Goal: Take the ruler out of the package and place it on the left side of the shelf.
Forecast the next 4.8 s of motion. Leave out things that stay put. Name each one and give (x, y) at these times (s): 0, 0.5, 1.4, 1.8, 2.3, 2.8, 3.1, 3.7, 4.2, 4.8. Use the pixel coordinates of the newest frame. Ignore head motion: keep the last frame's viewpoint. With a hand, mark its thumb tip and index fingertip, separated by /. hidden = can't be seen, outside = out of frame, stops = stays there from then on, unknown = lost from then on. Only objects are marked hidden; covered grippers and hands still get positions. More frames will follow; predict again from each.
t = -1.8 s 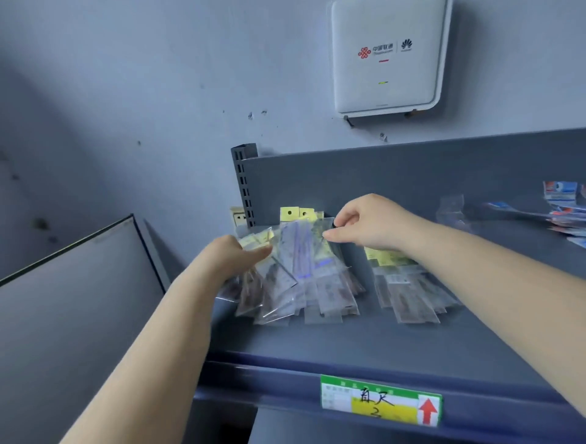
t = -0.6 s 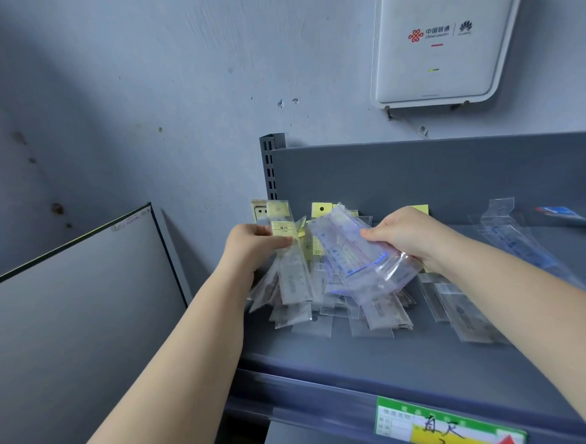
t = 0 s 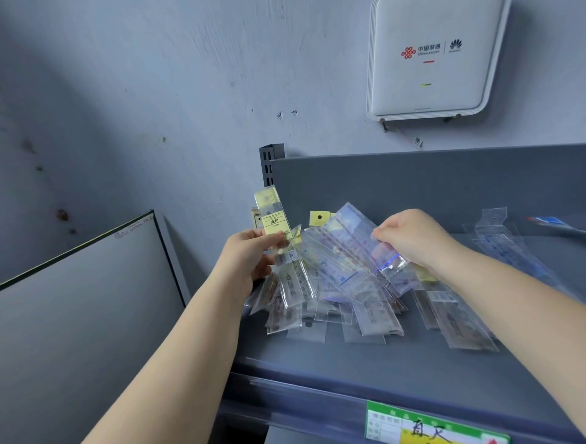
yellow-label packaged ruler: (283, 245) (282, 233) (445, 248) (449, 279) (449, 279) hidden hidden hidden hidden hidden
purple ruler in clear sleeve: (373, 242) (381, 213) outside (585, 247) (550, 278) stops
purple ruler in clear sleeve: hidden hidden hidden hidden hidden (354, 250) (363, 237) (408, 203) (430, 179) (577, 170)
clear ruler in clear sleeve: hidden hidden hidden hidden hidden hidden hidden (318, 271) (313, 220) (421, 192)
left hand: (284, 235)/(279, 238) (280, 221)/(276, 224) (455, 237)/(438, 245) (450, 228)/(432, 226) (367, 225)/(357, 226) (312, 250)/(282, 267) (341, 252)/(295, 264) (352, 253)/(310, 230) (315, 229)/(319, 222) (422, 204)/(423, 191)
right hand: (381, 234)/(389, 249) (386, 216)/(383, 222) (568, 204)/(570, 185) (552, 227)/(535, 229) (450, 234)/(435, 237) (354, 260)/(373, 240) (383, 249)/(374, 249) (401, 226)/(402, 208) (422, 197)/(423, 181) (546, 192)/(557, 181)

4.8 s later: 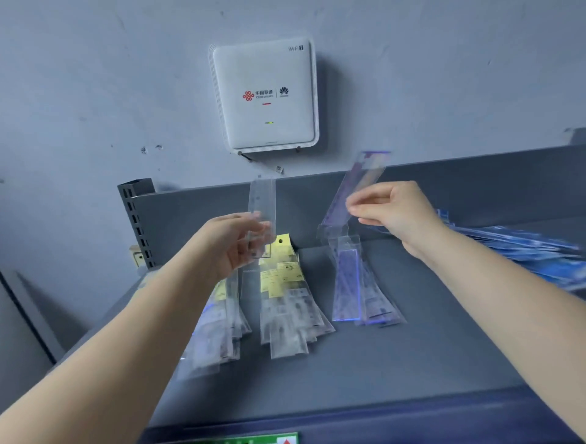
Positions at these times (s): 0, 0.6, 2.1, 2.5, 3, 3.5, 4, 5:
purple ruler in clear sleeve: (353, 193) (342, 279) (342, 279) (342, 279) (342, 279) (342, 279) (342, 279) hidden
clear ruler in clear sleeve: (262, 218) (352, 228) hidden hidden hidden hidden hidden hidden
purple ruler in clear sleeve: hidden hidden (182, 286) (195, 272) (210, 244) (258, 201) (371, 179) (327, 273)
yellow-label packaged ruler: hidden hidden (133, 311) (133, 311) (111, 313) (153, 246) (265, 251) (290, 297)
left hand: (264, 229)/(264, 217) (337, 229)/(342, 222) (159, 297)/(143, 289) (156, 307)/(128, 302) (127, 314)/(100, 322) (156, 252)/(154, 242) (273, 261)/(268, 253) (190, 278)/(179, 268)
right hand: (347, 210)/(347, 201) (368, 208)/(361, 216) (201, 298)/(236, 280) (238, 276)/(238, 280) (231, 266)/(228, 246) (266, 211)/(260, 206) (357, 199)/(352, 192) (275, 262)/(266, 254)

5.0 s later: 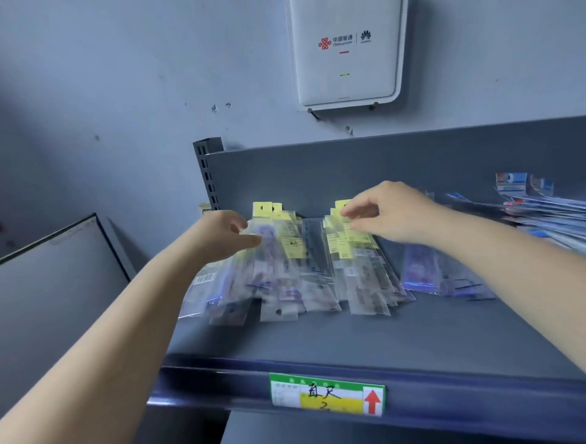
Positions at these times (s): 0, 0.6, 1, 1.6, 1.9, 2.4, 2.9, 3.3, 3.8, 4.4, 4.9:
bunch of yellow-label packaged rulers: (298, 259) (298, 259) (298, 259) (295, 258) (278, 242) (276, 237) (311, 208) (367, 214) (377, 219) (368, 214) (320, 208)
clear ruler in clear sleeve: hidden hidden hidden (289, 236) (284, 224) (285, 216) (376, 185) (447, 237) (458, 270) (458, 270) hidden
clear ruler in clear sleeve: hidden hidden hidden hidden hidden hidden (321, 198) (394, 204) (413, 213) hidden hidden
left hand: (261, 234)/(248, 224) (227, 256)/(217, 247) (230, 237)/(232, 227) (266, 228)/(251, 237) (255, 220)/(248, 222) (259, 214)/(250, 213) (303, 188)/(296, 182) (372, 190)/(361, 184) (382, 198)/(376, 194) (372, 189)/(365, 189) (335, 186)/(321, 203)
right hand: (347, 223)/(336, 215) (244, 265)/(250, 238) (258, 260)/(275, 224) (279, 239)/(282, 226) (277, 225)/(281, 212) (277, 220)/(279, 206) (365, 186)/(368, 173) (419, 212)/(437, 193) (411, 192)/(406, 201) (366, 204)/(377, 212) (355, 211)/(378, 226)

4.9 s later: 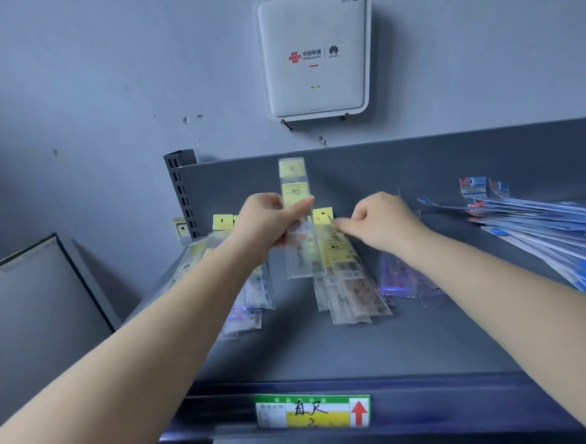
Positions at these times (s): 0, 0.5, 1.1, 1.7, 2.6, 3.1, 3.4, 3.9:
bunch of yellow-label packaged rulers: (299, 218) (320, 239) (320, 239) (320, 239) (320, 239) (320, 239) hidden hidden
yellow-label packaged ruler: hidden hidden (172, 284) (160, 271) (239, 213) (318, 212) (338, 268) (338, 268)
bunch of clear and purple packaged rulers: hidden (235, 273) (233, 276) (258, 261) (318, 218) (389, 213) (394, 214) (395, 198)
left hand: (312, 196)/(300, 213) (245, 217)/(231, 226) (185, 278)/(158, 291) (168, 262)/(163, 263) (241, 217)/(248, 217) (319, 227)/(316, 224) (328, 215)/(317, 222) (363, 209)/(368, 206)
right hand: (333, 219)/(356, 233) (305, 241)/(318, 231) (209, 279)/(227, 243) (228, 269)/(251, 254) (294, 205)/(298, 201) (370, 197)/(375, 191) (379, 204)/(383, 194) (396, 198)/(402, 188)

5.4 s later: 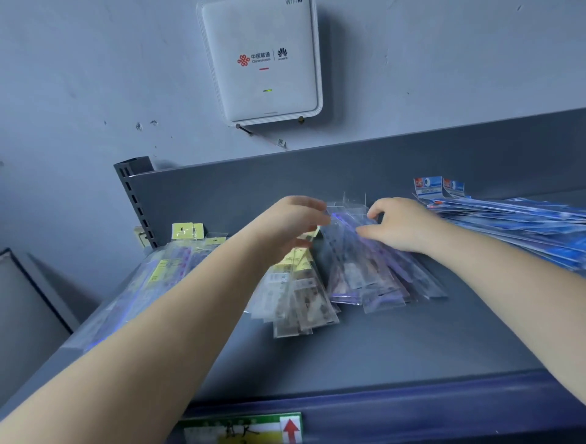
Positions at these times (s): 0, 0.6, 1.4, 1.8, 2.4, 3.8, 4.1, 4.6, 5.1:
bunch of clear and purple packaged rulers: (362, 252) (364, 228) (364, 228) (364, 228) (364, 228) (364, 228) (364, 228) hidden hidden
purple ruler in clear sleeve: hidden (190, 290) (199, 280) (200, 252) (214, 222) (361, 221) (354, 228) (346, 236) (348, 241)
clear ruler in clear sleeve: hidden hidden (133, 301) (125, 302) (133, 226) hidden hidden hidden hidden
left hand: (325, 221)/(331, 211) (164, 263)/(166, 251) (151, 281)/(130, 264) (142, 288)/(121, 288) (129, 216)/(115, 224) (316, 266)/(313, 243) (304, 268)/(299, 258) (286, 268)/(286, 254) (191, 241)/(193, 232)
right hand: (356, 226)/(372, 220) (212, 254)/(218, 252) (170, 291)/(205, 256) (190, 261)/(191, 251) (205, 219)/(205, 204) (373, 229)/(369, 220) (357, 230)/(365, 221) (306, 249)/(324, 244) (220, 250)/(226, 236)

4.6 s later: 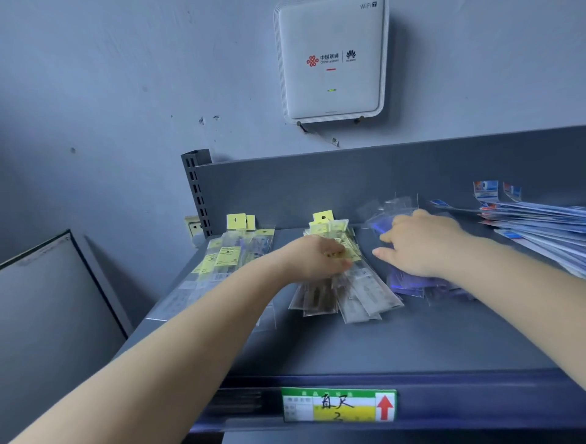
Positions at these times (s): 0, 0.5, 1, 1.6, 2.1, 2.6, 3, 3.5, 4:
yellow-label packaged ruler: hidden hidden (217, 260) (204, 244) (240, 211) (332, 241) (331, 250) stops
clear ruler in clear sleeve: hidden hidden (247, 259) (266, 230) (300, 191) (403, 170) (393, 223) stops
purple ruler in clear sleeve: hidden hidden (261, 287) (273, 264) (279, 287) (279, 287) (279, 287) (279, 287) (265, 289)
pale purple ruler in clear sleeve: hidden hidden hidden hidden hidden hidden hidden (210, 282) (209, 270)
left hand: (352, 259)/(346, 247) (262, 229)/(259, 221) (231, 261)/(201, 263) (202, 245)/(196, 251) (243, 227)/(237, 218) (330, 248)/(320, 249) (312, 235)/(301, 234) (232, 262)/(215, 251) (219, 268)/(189, 258)
right hand: (371, 243)/(383, 240) (293, 238)/(294, 226) (219, 273)/(250, 232) (267, 239)/(261, 240) (299, 206)/(296, 192) (412, 184)/(412, 171) (403, 222)/(398, 205) (252, 275)/(261, 250) (230, 282)/(257, 246)

